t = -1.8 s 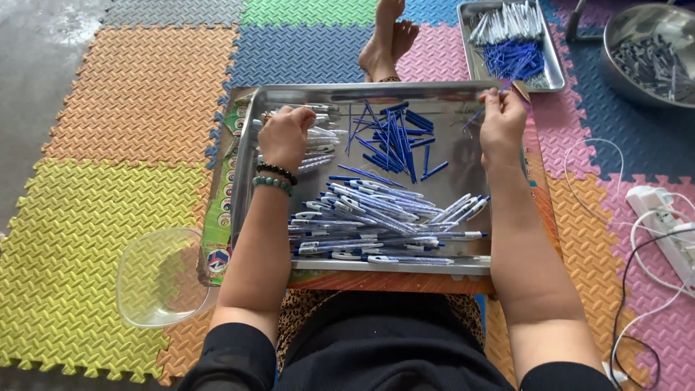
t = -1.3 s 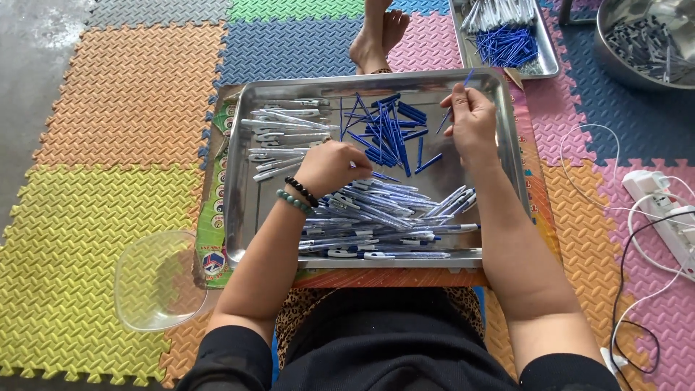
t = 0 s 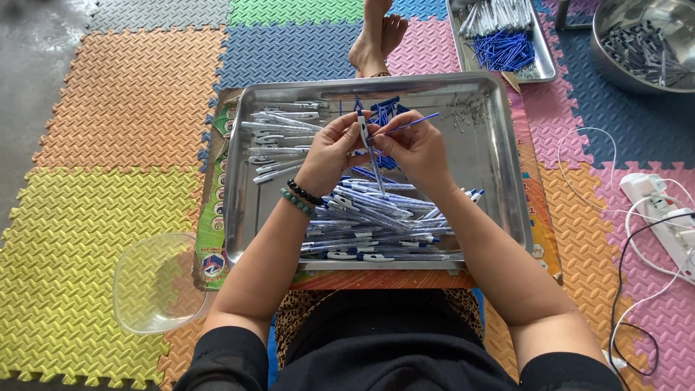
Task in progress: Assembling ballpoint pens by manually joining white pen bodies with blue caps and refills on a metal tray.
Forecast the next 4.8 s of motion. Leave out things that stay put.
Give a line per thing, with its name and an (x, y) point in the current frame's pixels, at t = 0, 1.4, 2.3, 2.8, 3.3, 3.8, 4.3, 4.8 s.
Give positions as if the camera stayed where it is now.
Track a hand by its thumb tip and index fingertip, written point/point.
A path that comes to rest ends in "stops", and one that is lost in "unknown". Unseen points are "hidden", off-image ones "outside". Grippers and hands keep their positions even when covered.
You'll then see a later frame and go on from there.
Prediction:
white pen body: (368, 147) (370, 157) (369, 187) (368, 182) (362, 184) (357, 163) (301, 129) hidden
thin blue refill: (408, 124) (410, 110) hidden hidden hidden hidden hidden hidden
thin blue refill: hidden hidden hidden hidden (398, 133) (394, 133) (483, 95) (490, 87)
dark blue pen plunger: (359, 112) (362, 122) (404, 130) hidden hidden hidden hidden hidden
left hand: (355, 124)/(366, 113) (360, 132)/(365, 124) (379, 158)/(385, 149) (370, 152)/(379, 139) (370, 152)/(377, 144) (365, 144)/(370, 142) (297, 119)/(305, 117) (352, 154)/(355, 153)
right hand: (377, 140)/(386, 131) (395, 143)/(399, 111) (423, 105)/(416, 107) (408, 120)/(410, 121) (403, 122)/(396, 128) (402, 122)/(399, 128) (487, 89)/(487, 93) (498, 77)/(491, 80)

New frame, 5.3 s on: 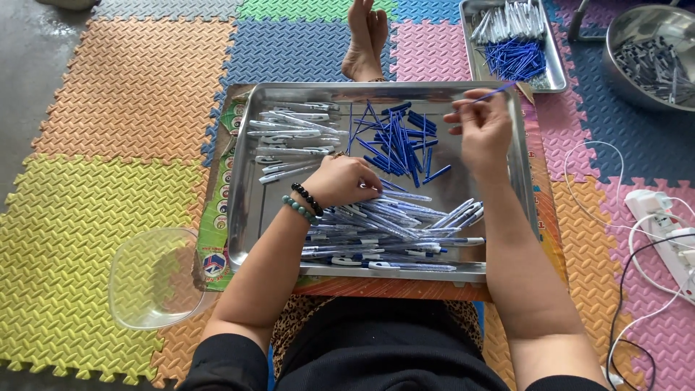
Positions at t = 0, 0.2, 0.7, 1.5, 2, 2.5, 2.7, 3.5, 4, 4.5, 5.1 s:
white pen body: (393, 195) (390, 195) (392, 197) (382, 163) (377, 166) stops
thin blue refill: (485, 97) (462, 102) (456, 105) (420, 128) (416, 136) (411, 145) (410, 148) (414, 144) (416, 143) (410, 155) (423, 138)
left hand: (376, 195)/(379, 191) (367, 197)/(367, 193) (369, 198)/(368, 194) (368, 133)/(377, 118) (370, 137)/(378, 121) stops
right hand: (467, 103)/(472, 95) (441, 114)/(444, 111) (439, 116)/(439, 116) (391, 144)/(397, 139) (383, 153)/(391, 145) (381, 156)/(387, 149) (381, 157)/(384, 151) (382, 154)/(387, 146) (382, 154)/(387, 148) (378, 158)/(382, 152) (385, 153)/(396, 146)

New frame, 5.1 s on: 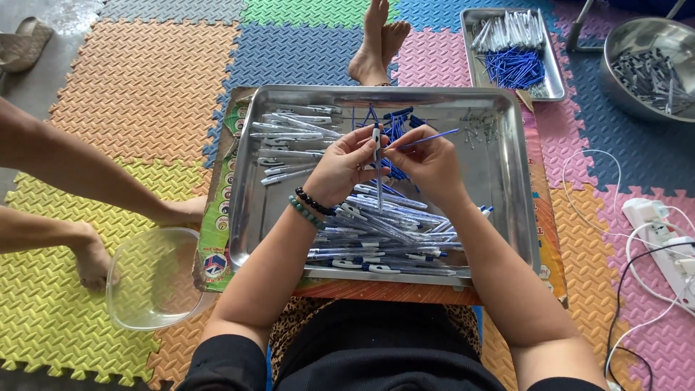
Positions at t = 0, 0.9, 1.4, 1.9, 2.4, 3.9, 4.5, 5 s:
white pen body: (378, 167) (379, 167) (378, 167) (379, 168) (380, 170) (375, 196) (372, 188) (372, 188)
thin blue refill: (424, 140) (417, 150) (412, 164) (419, 153) (410, 165) (431, 141) hidden hidden
dark blue pen plunger: (377, 125) (376, 125) (376, 125) (377, 125) (375, 125) (452, 126) (427, 131) (407, 113)
left hand: (370, 142)/(377, 126) (373, 142)/(376, 123) (371, 141)/(375, 125) (371, 143)/(377, 123) (372, 143)/(374, 124) (385, 168)/(395, 153) (376, 160)/(387, 143) (377, 159)/(387, 144)
right hand: (386, 155)/(397, 148) (380, 158)/(385, 152) (380, 158)/(380, 155) (383, 161)/(390, 153) (377, 161)/(384, 156) (479, 104)/(471, 111) (448, 109)/(434, 117) (408, 134)/(408, 112)

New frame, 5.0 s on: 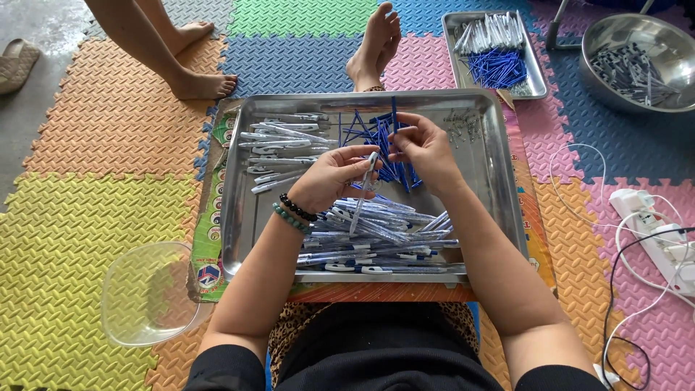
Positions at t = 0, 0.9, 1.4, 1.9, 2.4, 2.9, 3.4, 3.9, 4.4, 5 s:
white pen body: (363, 191) (364, 190) (373, 173) (300, 139) hidden hidden hidden hidden hidden hidden
white pen body: hidden hidden hidden hidden (380, 192) (380, 159) (373, 166) stops
thin blue refill: hidden hidden (389, 152) (485, 114) (449, 133) (425, 118) (405, 136) (408, 147) (405, 151) (402, 161)
left hand: (367, 162)/(376, 147) (368, 160)/(376, 146) (375, 169)/(379, 141) (304, 148)/(315, 138) (348, 193)/(348, 189) (354, 139)/(355, 121) (360, 140)/(359, 116) (359, 143)/(361, 122) (361, 143)/(362, 123) (359, 142)/(361, 129)
right hand: (396, 136)/(395, 114) (403, 156)/(399, 122) (391, 139)/(395, 153) (472, 114)/(480, 113) (449, 102)/(436, 132) (407, 128)/(399, 133) (379, 152)/(380, 147) (374, 159)/(379, 152) (373, 159)/(378, 153) (368, 162)/(372, 158)

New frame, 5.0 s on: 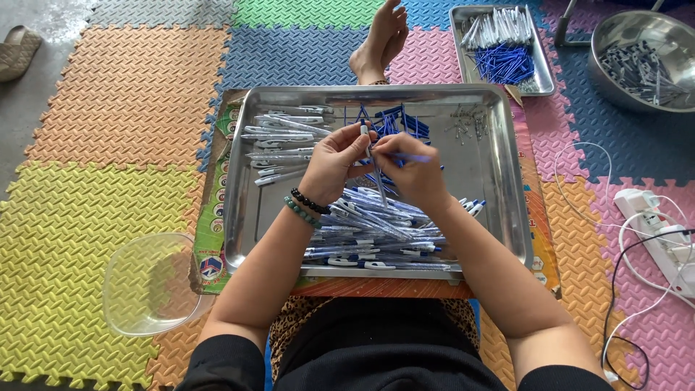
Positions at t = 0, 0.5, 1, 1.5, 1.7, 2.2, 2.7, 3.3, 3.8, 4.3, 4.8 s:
white pen body: (375, 165) (376, 165) (372, 187) (361, 181) (360, 178) (354, 158) (345, 162) (311, 118) hidden hidden hidden
thin blue refill: (407, 156) (415, 146) (426, 134) hidden hidden hidden hidden hidden hidden hidden hidden
thin blue refill: hidden hidden hidden hidden hidden hidden (387, 145) (492, 102) (502, 96) (444, 109) (392, 153)
dark blue pen plunger: (363, 123) (365, 121) (389, 146) hidden hidden hidden hidden hidden hidden hidden hidden
left hand: (363, 137)/(366, 123) (365, 136)/(366, 116) (379, 158)/(376, 130) (366, 155)/(374, 139) (366, 156)/(373, 137) (359, 145)/(366, 148) (354, 145)/(362, 145) (306, 130)/(307, 123) (350, 189)/(353, 181) (355, 177)/(361, 174) (354, 152)/(343, 128)
right hand: (372, 157)/(376, 153) (380, 149)/(387, 146) (393, 137)/(394, 141) (388, 143)/(404, 127) (396, 131)/(388, 130) (386, 144)/(377, 151) (403, 134)/(389, 137) (494, 97)/(486, 100) (498, 92)/(487, 95) (424, 120)/(422, 125) (385, 163)/(387, 163)

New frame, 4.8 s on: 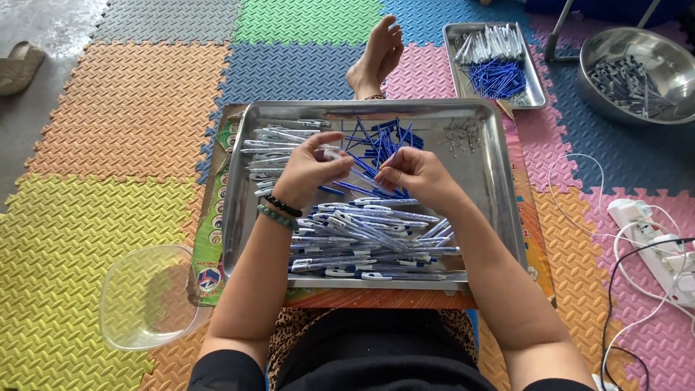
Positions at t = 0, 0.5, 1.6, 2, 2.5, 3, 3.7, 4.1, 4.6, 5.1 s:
white pen body: (356, 171) (371, 182) (370, 184) (370, 185) (370, 199) (365, 198) (362, 204) (356, 195) (343, 186) (337, 182)
thin blue refill: (389, 161) (409, 150) (401, 163) (409, 159) (422, 148) (421, 146) (438, 144) hidden hidden hidden
dark blue pen plunger: hidden (365, 142) (364, 143) (368, 146) (387, 159) (386, 159) (401, 147) hidden hidden hidden
left hand: (351, 160)/(340, 137) (361, 155)/(371, 146) (363, 156)/(368, 149) (367, 162)/(370, 153) (377, 175)/(380, 170) (370, 175)/(377, 170) (372, 183)/(379, 178) (363, 167)/(371, 161) (356, 165)/(364, 161) (353, 164)/(361, 160)
right hand: (381, 171)/(384, 171) (380, 165)/(384, 158) (373, 170)/(381, 167) (382, 167)/(384, 159) (390, 150)/(390, 155) (391, 152)/(388, 153) (411, 138)/(404, 130) (386, 159)/(414, 118) (386, 152)/(378, 162) (397, 149)/(388, 152)

